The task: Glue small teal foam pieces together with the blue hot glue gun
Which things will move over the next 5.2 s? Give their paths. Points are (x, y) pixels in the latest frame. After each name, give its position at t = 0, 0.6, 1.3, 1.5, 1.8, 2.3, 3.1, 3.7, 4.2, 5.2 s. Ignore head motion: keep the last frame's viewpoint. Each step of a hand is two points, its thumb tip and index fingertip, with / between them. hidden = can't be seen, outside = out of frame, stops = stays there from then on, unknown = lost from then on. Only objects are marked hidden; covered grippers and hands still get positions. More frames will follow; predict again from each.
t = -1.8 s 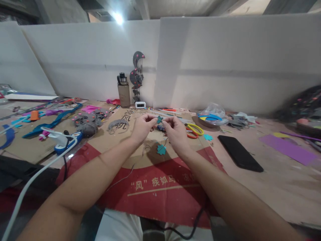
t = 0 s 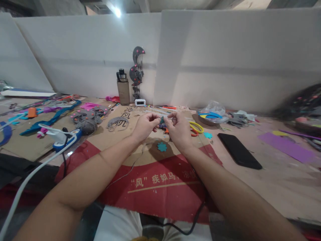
left hand: (163, 119)/(161, 120) (163, 122)/(162, 121) (161, 119)/(159, 121) (162, 120)/(160, 121) (165, 121)/(164, 121) (151, 117)/(152, 117) (150, 118)/(151, 121) (148, 117)/(149, 121) (161, 120)/(161, 123) (161, 120)/(159, 122)
right hand: (166, 118)/(167, 117) (165, 119)/(165, 121) (163, 119)/(162, 122) (163, 120)/(163, 123) (166, 119)/(166, 122) (168, 117)/(169, 121) (167, 118)/(169, 123) (167, 118)/(167, 123) (165, 121)/(164, 124) (164, 121)/(163, 125)

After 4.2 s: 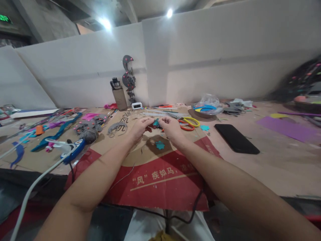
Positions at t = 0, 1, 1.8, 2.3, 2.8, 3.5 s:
small teal foam flower on gray yarn: (156, 123) (155, 123) (147, 117) (140, 110) stops
blue hot glue gun: (160, 127) (160, 127) (160, 127) (165, 129) (168, 112) (159, 113)
left hand: (155, 120)/(156, 123) (155, 121)/(154, 122) (147, 116)/(144, 117) (139, 110)/(137, 110) (142, 113)/(140, 113) (140, 112)/(138, 113)
right hand: (159, 121)/(159, 124) (158, 121)/(158, 124) (153, 126)/(153, 129) (167, 122)/(171, 125) (167, 121)/(167, 118) (158, 123)/(157, 118)

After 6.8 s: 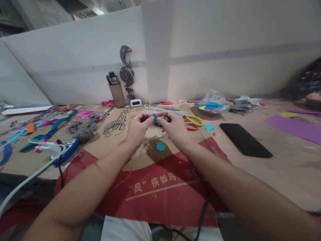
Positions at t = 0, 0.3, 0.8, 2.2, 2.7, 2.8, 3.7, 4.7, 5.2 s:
small teal foam flower on gray yarn: (155, 118) (155, 119) (156, 120) (156, 121) (157, 119) (157, 120) (149, 119) (128, 106) (140, 111)
blue hot glue gun: (157, 125) (157, 125) hidden hidden hidden hidden hidden (162, 123) (165, 124)
left hand: (154, 117)/(152, 118) (155, 118)/(153, 119) (156, 120)/(154, 121) (158, 120)/(154, 121) (159, 121)/(156, 119) (158, 120)/(155, 120) (148, 116)/(145, 117) (129, 107)/(126, 108) (140, 109)/(137, 112)
right hand: (157, 117)/(157, 116) (158, 117)/(157, 117) (158, 119)/(158, 120) (158, 120)/(159, 122) (157, 119)/(159, 120) (157, 119)/(158, 120) (153, 122)/(154, 121) (163, 117)/(162, 118) (166, 126)/(171, 125)

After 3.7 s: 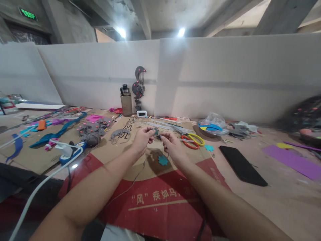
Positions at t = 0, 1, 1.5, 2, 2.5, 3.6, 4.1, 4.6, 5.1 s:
small teal foam flower on gray yarn: (157, 133) (140, 119) (150, 125) stops
blue hot glue gun: hidden (168, 138) (169, 139) (175, 132) (170, 128) (166, 131) (166, 132) (166, 131) (169, 129)
left hand: (157, 130)/(154, 131) (140, 119)/(137, 120) (151, 123)/(147, 125) (152, 124)/(149, 126) (150, 125)/(147, 127) stops
right hand: (161, 137)/(161, 136) (170, 133)/(169, 134) (171, 141)/(175, 140) (175, 141)/(174, 139) (167, 137)/(166, 134) (164, 139)/(164, 135) (163, 140)/(163, 136) (163, 140)/(164, 137) (165, 137)/(167, 135)

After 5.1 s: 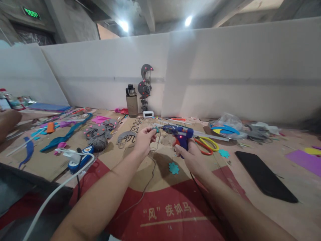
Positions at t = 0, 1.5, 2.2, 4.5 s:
small teal foam flower on gray yarn: (157, 129) (158, 131) (158, 133) (165, 133)
blue hot glue gun: (181, 134) (184, 133) (178, 136) (184, 142)
left hand: (158, 130)/(154, 131) (159, 131)/(155, 131) (159, 132)/(156, 133) (166, 134)/(161, 134)
right hand: (177, 143)/(178, 141) (184, 144)/(183, 139) (174, 145)/(174, 141) (184, 142)/(189, 147)

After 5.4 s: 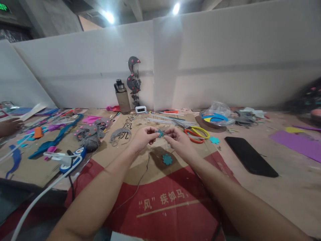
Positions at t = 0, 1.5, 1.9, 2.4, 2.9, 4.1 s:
left hand: (162, 134)/(158, 133) (165, 139)/(163, 140) (163, 135)/(158, 135) (164, 133)/(157, 131) (168, 136)/(162, 136) (165, 134)/(159, 135)

